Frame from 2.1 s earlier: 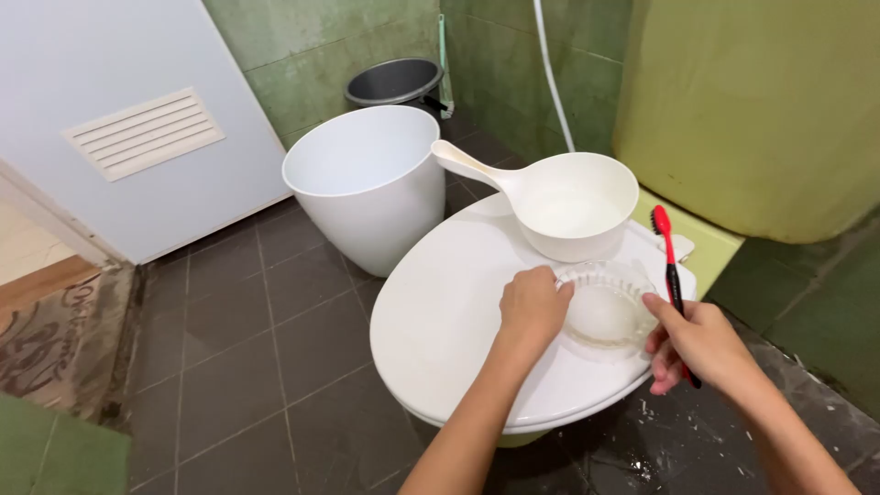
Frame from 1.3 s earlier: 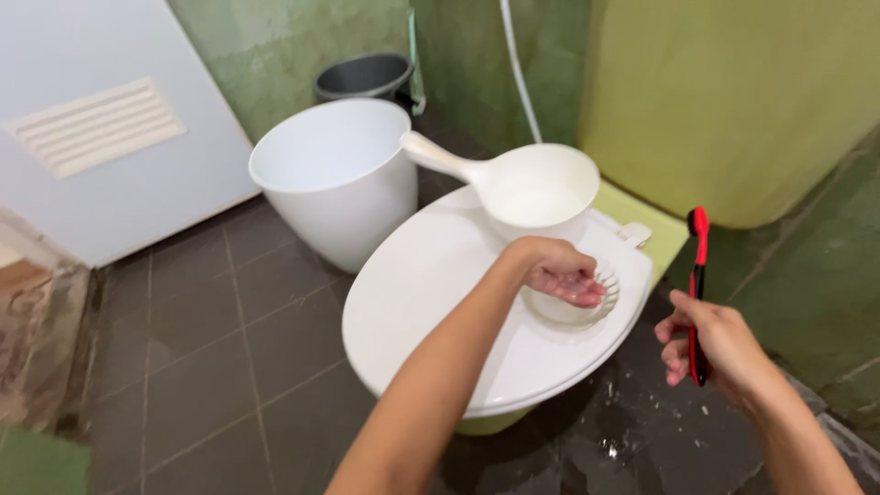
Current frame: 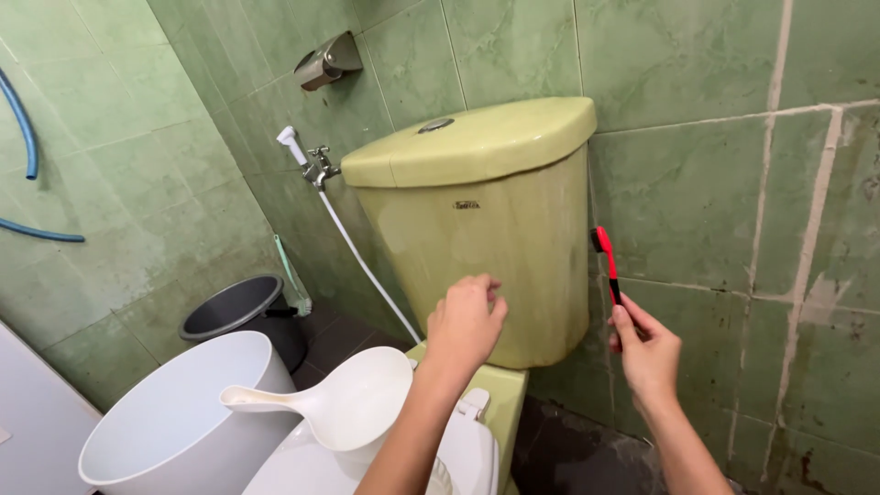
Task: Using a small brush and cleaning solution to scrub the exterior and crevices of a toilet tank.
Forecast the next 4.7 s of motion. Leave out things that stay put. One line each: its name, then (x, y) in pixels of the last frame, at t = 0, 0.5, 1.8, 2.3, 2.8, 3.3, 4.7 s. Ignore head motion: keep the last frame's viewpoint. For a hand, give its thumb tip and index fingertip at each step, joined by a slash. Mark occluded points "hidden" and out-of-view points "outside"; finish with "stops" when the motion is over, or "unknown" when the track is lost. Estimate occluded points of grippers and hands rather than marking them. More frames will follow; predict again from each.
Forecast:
red and black toothbrush: (613, 283) (554, 243) (583, 204) (596, 194) (596, 199) (585, 304) (609, 353)
left hand: (501, 303)/(496, 291) (531, 245)/(527, 226) (510, 240)/(502, 223) (519, 243)/(508, 225) (558, 249)/(547, 229) (548, 338)/(528, 312) (572, 389)/(558, 374)
right hand: (618, 309)/(617, 294) (562, 255)/(562, 267) (592, 219)/(591, 262) (595, 208)/(597, 244) (596, 209)/(598, 243) (576, 316)/(570, 335) (598, 360)/(588, 375)

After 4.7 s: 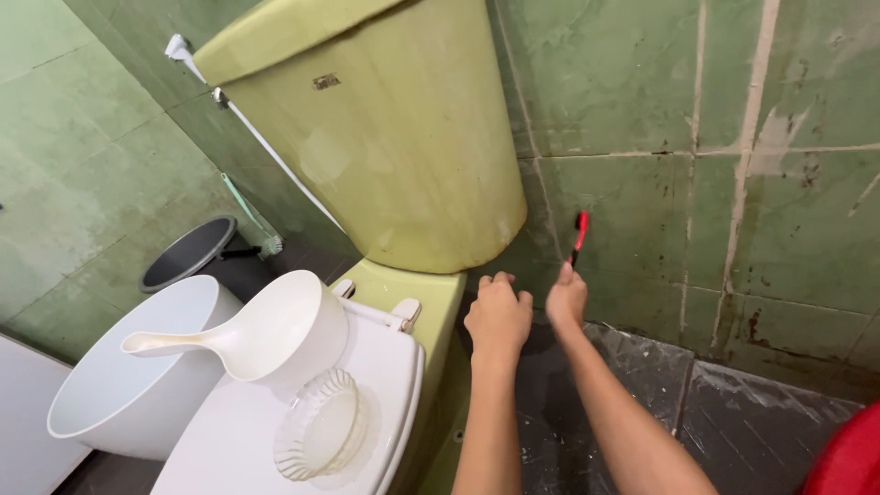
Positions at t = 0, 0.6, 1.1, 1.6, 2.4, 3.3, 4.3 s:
red and black toothbrush: (575, 252) (521, 271) (543, 236) (538, 228) (558, 284) (537, 247) (528, 277)
left hand: (520, 294)/(506, 280) (529, 291)/(512, 279) (529, 295)/(514, 281) (533, 277)/(516, 254) (517, 288)/(504, 277) (522, 296)/(503, 282) (513, 291)/(502, 280)
right hand: (562, 260)/(553, 277) (520, 289)/(515, 299) (544, 245)/(543, 267) (539, 241)/(533, 268) (556, 301)/(545, 319) (537, 261)/(535, 279) (532, 289)/(530, 294)

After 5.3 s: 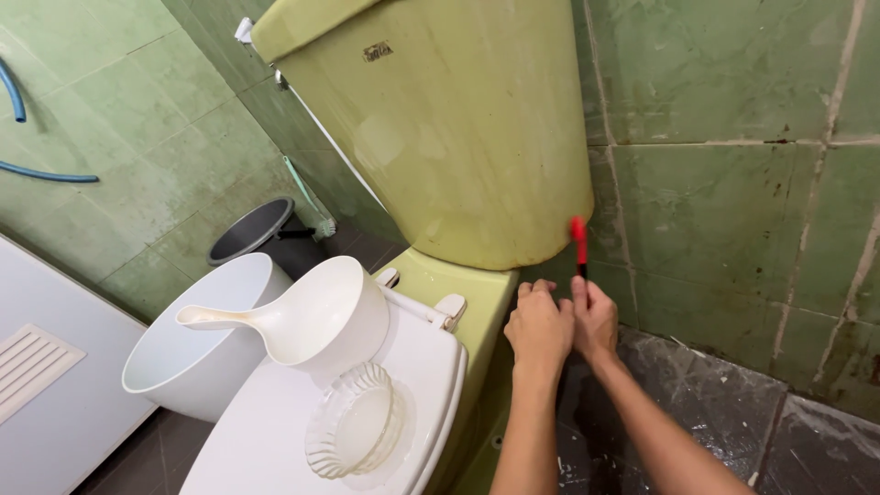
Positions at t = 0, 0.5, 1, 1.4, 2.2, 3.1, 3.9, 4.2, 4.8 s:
red and black toothbrush: (582, 264) (580, 253) (599, 238) (588, 256) (554, 273) (575, 265) (536, 266) (565, 272) (576, 243)
left hand: (564, 301)/(550, 288) (569, 298)/(558, 289) (570, 300)/(561, 285) (573, 298)/(561, 282) (548, 304)/(536, 297) (540, 306)/(532, 297) (543, 304)/(540, 298) (544, 304)/(546, 295) (557, 310)/(563, 304)
right hand: (582, 276)/(577, 301) (581, 267)/(578, 294) (592, 250)/(589, 278) (581, 273)/(577, 296) (569, 282)/(589, 282) (586, 275)/(612, 267) (556, 265)/(588, 262) (585, 275)/(612, 264) (588, 262)/(619, 250)

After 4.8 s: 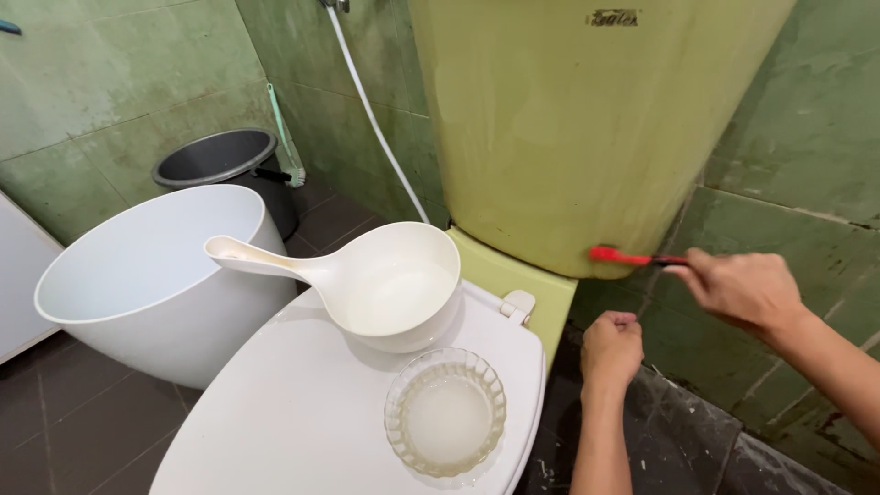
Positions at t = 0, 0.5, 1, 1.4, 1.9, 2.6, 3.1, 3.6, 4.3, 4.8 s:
red and black toothbrush: (652, 260) (641, 281) (687, 242) (716, 189) (637, 276) (473, 222) (532, 198) outside outside (764, 248)
white plastic water dipper: (384, 283) (384, 283) (384, 283) (384, 283) (384, 283) (399, 279) (437, 258) (847, 218) (759, 216) (655, 311)
left hand: (634, 324)/(632, 318) (632, 323)/(630, 318) (630, 308)/(638, 302) (630, 265)/(637, 251) (646, 265)/(643, 252) (363, 267)/(331, 256) (387, 235)/(357, 239) (810, 145)/(624, 223) (716, 184)/(600, 219) (624, 345)/(524, 280)
right hand: (667, 282)/(694, 277) (663, 289)/(689, 286) (712, 255)/(735, 251) (715, 212)/(734, 210) (657, 299)/(667, 306) (449, 258)/(479, 285) (517, 261)/(536, 260) outside outside (772, 261)/(746, 294)

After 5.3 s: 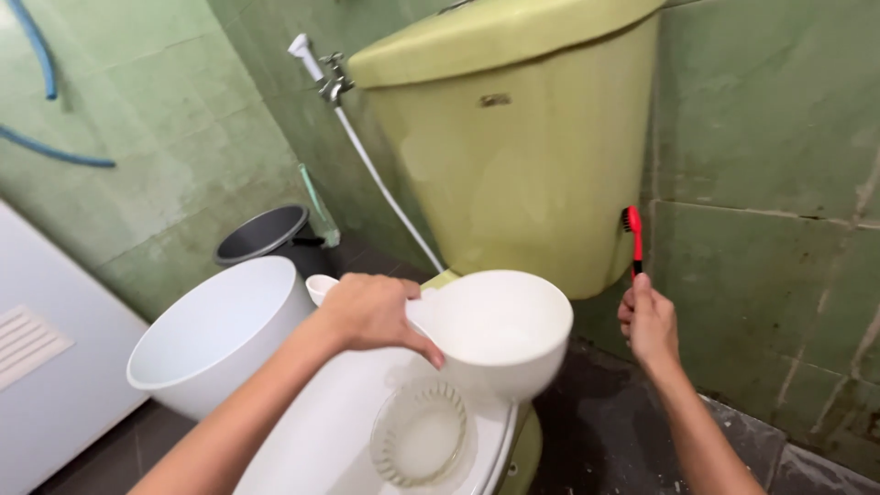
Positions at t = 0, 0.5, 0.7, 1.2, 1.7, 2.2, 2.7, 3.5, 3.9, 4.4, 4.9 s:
red and black toothbrush: (638, 264) (630, 284) (650, 272) (580, 273) (607, 249) (608, 284) (623, 278) (631, 268) (626, 297) (623, 303) (596, 306)
white plastic water dipper: (487, 329) (410, 315) (417, 314) stops
left hand: (440, 372)/(414, 311) (370, 365)/(347, 319) (422, 297)/(406, 266) (575, 249)/(557, 235) (575, 277)/(559, 263) (578, 281)/(564, 270) (616, 304)/(601, 294) (606, 303)/(597, 292) (604, 306)/(590, 297) (590, 301)/(578, 298) (594, 303)/(582, 298)
right hand: (644, 275)/(632, 309) (635, 297)/(626, 329) (650, 285)/(637, 302) (593, 281)/(580, 302) (614, 260)/(596, 294) (607, 291)/(582, 324) (628, 287)/(607, 323) (638, 275)/(623, 314) (630, 304)/(627, 322) (628, 307)/(628, 317) (598, 308)/(593, 334)

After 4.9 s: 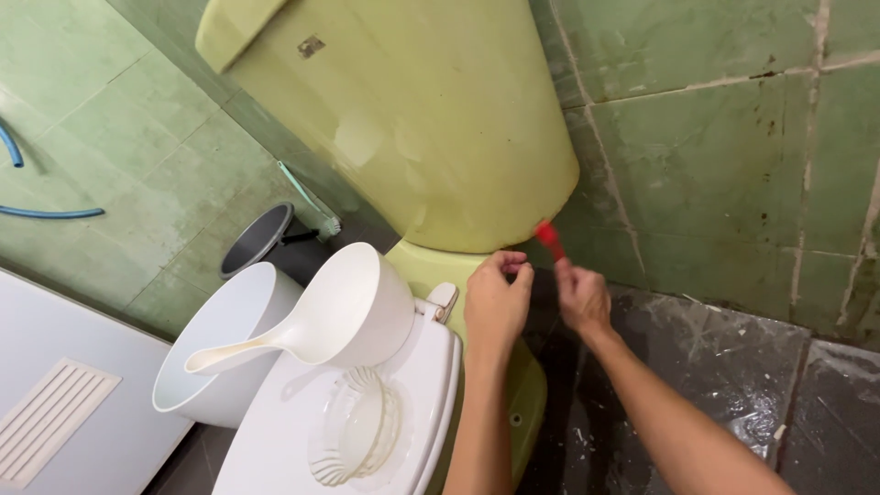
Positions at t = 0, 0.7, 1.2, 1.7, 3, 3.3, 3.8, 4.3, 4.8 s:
red and black toothbrush: (560, 257) (555, 256) (564, 250) (587, 216) (557, 242) (569, 246) (601, 228) (561, 243) (530, 250)
left hand: (526, 265)/(518, 260) (524, 268)/(519, 259) (528, 267)/(523, 260) (558, 270)/(548, 257) (566, 273)/(552, 259) (560, 267)/(567, 254) (568, 275)/(574, 261) (567, 276)/(571, 261) (533, 279)/(533, 268)
right hand: (559, 260)/(564, 286) (556, 257)/(561, 271) (565, 250)/(568, 276) (588, 220)/(584, 270) (561, 250)/(584, 256) (582, 249)/(599, 235) (594, 251)/(611, 231) (569, 254)/(599, 239) (534, 268)/(561, 260)

